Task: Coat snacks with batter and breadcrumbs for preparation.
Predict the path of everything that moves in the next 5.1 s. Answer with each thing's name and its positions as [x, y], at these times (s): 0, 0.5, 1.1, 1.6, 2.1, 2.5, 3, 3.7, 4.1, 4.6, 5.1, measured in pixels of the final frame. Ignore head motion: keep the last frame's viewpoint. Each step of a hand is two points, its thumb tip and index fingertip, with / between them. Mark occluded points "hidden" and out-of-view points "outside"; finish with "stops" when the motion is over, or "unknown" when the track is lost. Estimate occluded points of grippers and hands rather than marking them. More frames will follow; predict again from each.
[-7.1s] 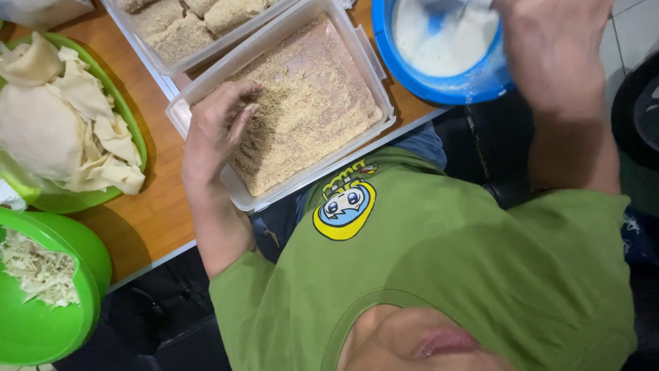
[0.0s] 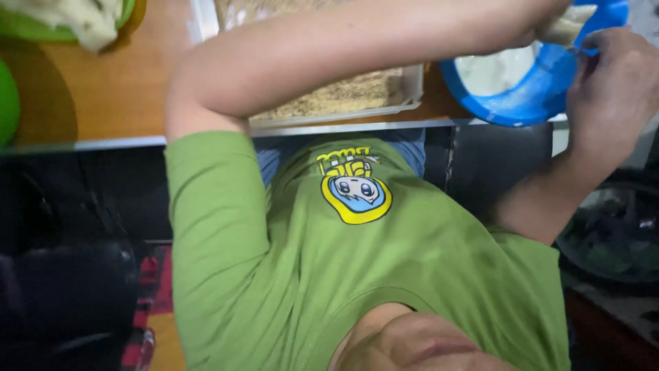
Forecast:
folded snack roll: hidden hidden [272, 95] [272, 95] [272, 95] [272, 95] [250, 57] [293, 64] [299, 64] [291, 65] [290, 55]
metal fork: hidden [518, 44] [497, 67] stops
right hand: [588, 77]/[589, 66] [552, 64]/[549, 56] [325, 29]/[312, 10] [286, 25]/[278, 10] [293, 69]/[290, 57] [311, 117]/[280, 61] [302, 80]/[292, 24] [271, 133]/[238, 119] [291, 138]/[276, 137] [309, 100]/[310, 93] [321, 103]/[298, 62]

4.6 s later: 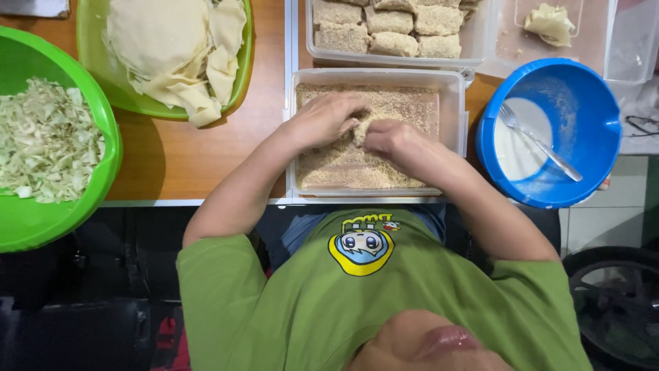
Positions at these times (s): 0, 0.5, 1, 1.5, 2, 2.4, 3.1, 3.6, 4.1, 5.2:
folded snack roll: [369, 130] [361, 122] [362, 126] [371, 125] [380, 124] [383, 128] [387, 130] [385, 115] [380, 119] [369, 113]
left hand: [358, 125]/[365, 110] [351, 120]/[361, 111] [354, 121]/[359, 112] [356, 91]/[367, 75] [373, 91]/[376, 80] [376, 120]/[377, 98] [360, 135]/[391, 112] [365, 129]/[379, 102] [363, 114]/[378, 99] [366, 100]/[379, 87]
right hand: [369, 157]/[370, 152] [373, 161]/[359, 127] [371, 164]/[358, 125] [360, 121]/[369, 95] [319, 164]/[315, 152] [368, 185]/[353, 182] [399, 173]/[403, 150] [408, 149]/[412, 135] [343, 173]/[317, 155] [375, 148]/[370, 112]

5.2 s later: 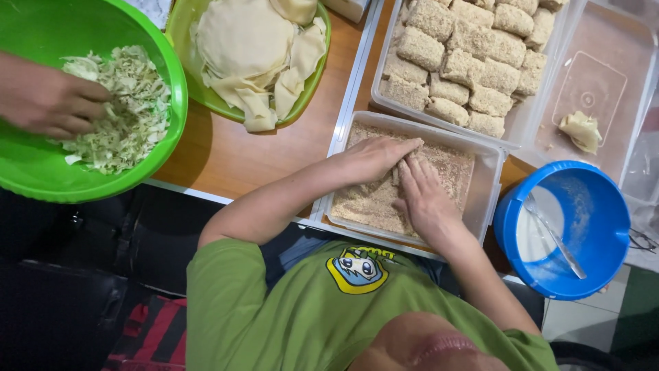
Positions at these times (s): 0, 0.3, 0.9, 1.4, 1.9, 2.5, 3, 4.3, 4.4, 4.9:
left hand: [405, 152]/[418, 144] [390, 156]/[419, 141] [388, 154]/[418, 141] [386, 155]/[417, 142] [390, 157]/[419, 142] [388, 157]/[415, 144] [391, 158]/[417, 145] [392, 163]/[413, 147] [392, 166]/[412, 146] [397, 141]/[409, 128]
right hand: [400, 197]/[405, 163] [392, 203]/[401, 165] [393, 203]/[402, 166] [394, 203]/[401, 166] [394, 203]/[402, 166] [394, 204]/[401, 166] [392, 204]/[402, 166] [391, 204]/[401, 170] [394, 201]/[400, 171] [428, 159]/[429, 150]

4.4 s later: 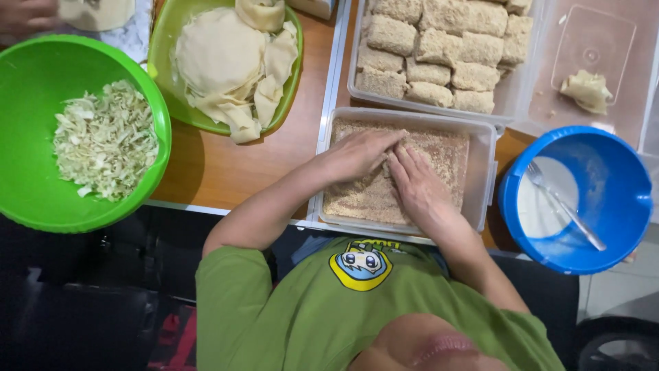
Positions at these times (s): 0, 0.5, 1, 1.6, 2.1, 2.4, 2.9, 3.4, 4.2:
folded snack roll: [397, 155] [410, 154] [403, 149] [396, 143] [411, 161] [411, 161] [411, 161] [405, 161] hidden
left hand: [386, 154]/[403, 131] [388, 128]/[398, 113] [389, 120]/[395, 82] [385, 119]/[398, 104] [381, 176]/[397, 129] [373, 183]/[405, 129] [373, 186]/[394, 127] [382, 156]/[394, 140] [386, 153]/[390, 141]
right hand: [394, 189]/[394, 157] [422, 141]/[422, 131] [405, 121]/[396, 104] [375, 185]/[362, 184] [440, 198]/[426, 192] [425, 194]/[435, 164] [438, 187]/[438, 177] [417, 159]/[415, 154] [412, 183]/[394, 152]

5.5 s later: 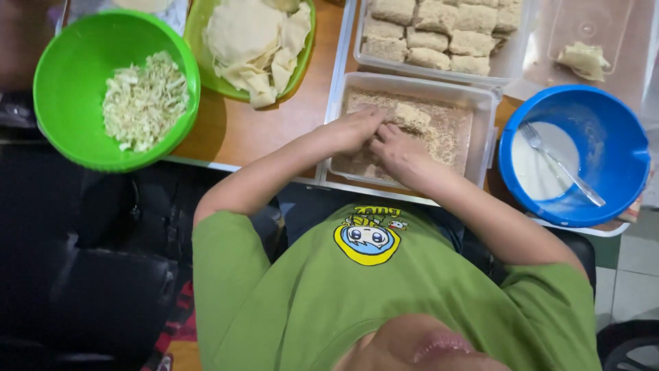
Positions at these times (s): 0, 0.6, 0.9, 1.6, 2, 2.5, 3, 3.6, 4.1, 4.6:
folded snack roll: [412, 117] [409, 132] hidden hidden hidden hidden hidden hidden [402, 129] [402, 129]
left hand: [372, 136]/[384, 121] [367, 147]/[403, 117] [382, 140]/[405, 124] [381, 147]/[398, 116] [381, 144]/[397, 114] [377, 145]/[393, 117] [379, 132]/[392, 116] [377, 131]/[390, 117] [348, 156]/[362, 139] [358, 167]/[366, 153]
right hand: [381, 169]/[369, 144] [415, 167]/[415, 165] [401, 155]/[397, 136] [399, 166]/[398, 134] [397, 168]/[397, 134] [391, 173]/[394, 135] [381, 174]/[387, 131] [383, 169]/[390, 126] [423, 181]/[431, 169] [394, 194]/[391, 176]

